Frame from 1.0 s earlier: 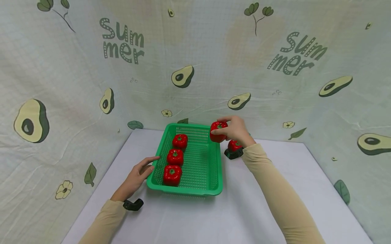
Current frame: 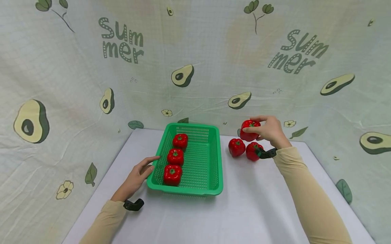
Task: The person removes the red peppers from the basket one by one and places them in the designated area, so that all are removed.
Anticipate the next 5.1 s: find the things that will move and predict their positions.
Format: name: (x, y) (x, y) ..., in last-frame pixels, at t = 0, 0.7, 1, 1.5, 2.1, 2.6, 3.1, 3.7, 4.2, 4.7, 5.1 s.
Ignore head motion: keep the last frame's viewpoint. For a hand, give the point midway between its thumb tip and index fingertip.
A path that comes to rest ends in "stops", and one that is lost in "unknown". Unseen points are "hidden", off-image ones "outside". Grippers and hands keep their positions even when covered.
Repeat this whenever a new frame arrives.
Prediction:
red bell pepper: (250, 130) (267, 136) (273, 141) (274, 149) (273, 156) stops
right hand: (250, 125) (269, 130) (276, 134) (277, 144) (276, 151) (276, 151) (275, 152) (276, 151) (279, 146) (267, 137) (253, 132)

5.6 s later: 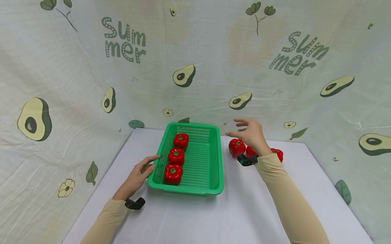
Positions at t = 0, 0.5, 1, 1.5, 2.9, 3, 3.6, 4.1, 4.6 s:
right hand: (233, 127) (216, 125) (204, 127) (196, 131) (180, 138) (180, 137) (180, 137) (181, 137) (184, 135)

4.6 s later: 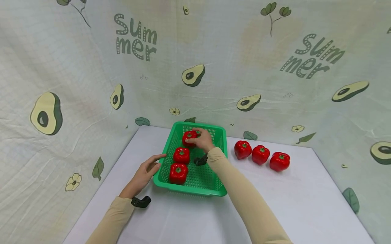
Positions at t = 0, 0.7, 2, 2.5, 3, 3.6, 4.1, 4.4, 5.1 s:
red bell pepper: (190, 139) (197, 136) (210, 131) (220, 129) (233, 132) (243, 142) (244, 152) (244, 156) (241, 162)
right hand: (190, 135) (198, 131) (210, 125) (222, 123) (235, 127) (247, 135) (249, 147) (248, 152) (245, 158)

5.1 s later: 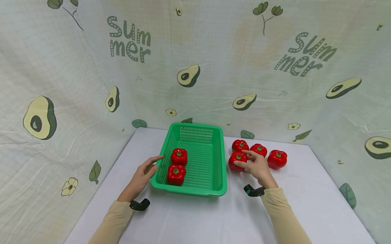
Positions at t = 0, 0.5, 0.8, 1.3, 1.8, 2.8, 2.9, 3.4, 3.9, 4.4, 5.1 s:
right hand: (242, 157) (241, 159) (241, 159) (240, 160) (240, 160) (246, 153) (246, 152) (238, 142) (225, 141) (212, 142) (198, 146)

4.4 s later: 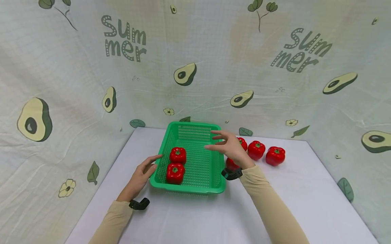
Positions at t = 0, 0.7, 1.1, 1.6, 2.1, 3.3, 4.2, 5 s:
right hand: (210, 140) (196, 144) (190, 146) (182, 148) (178, 150) (177, 153) (179, 152) (182, 148)

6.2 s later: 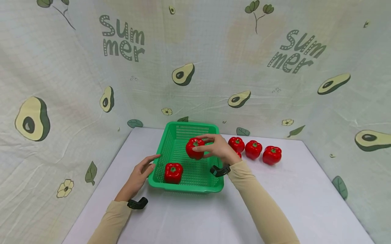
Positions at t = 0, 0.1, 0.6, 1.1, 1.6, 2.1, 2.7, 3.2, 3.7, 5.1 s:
red bell pepper: (195, 148) (197, 148) (208, 144) (220, 144) (233, 144) (247, 150) (254, 158) (253, 162) (251, 166) (251, 166)
right hand: (196, 144) (198, 143) (209, 140) (223, 140) (238, 140) (253, 145) (260, 153) (258, 157) (257, 161) (260, 158)

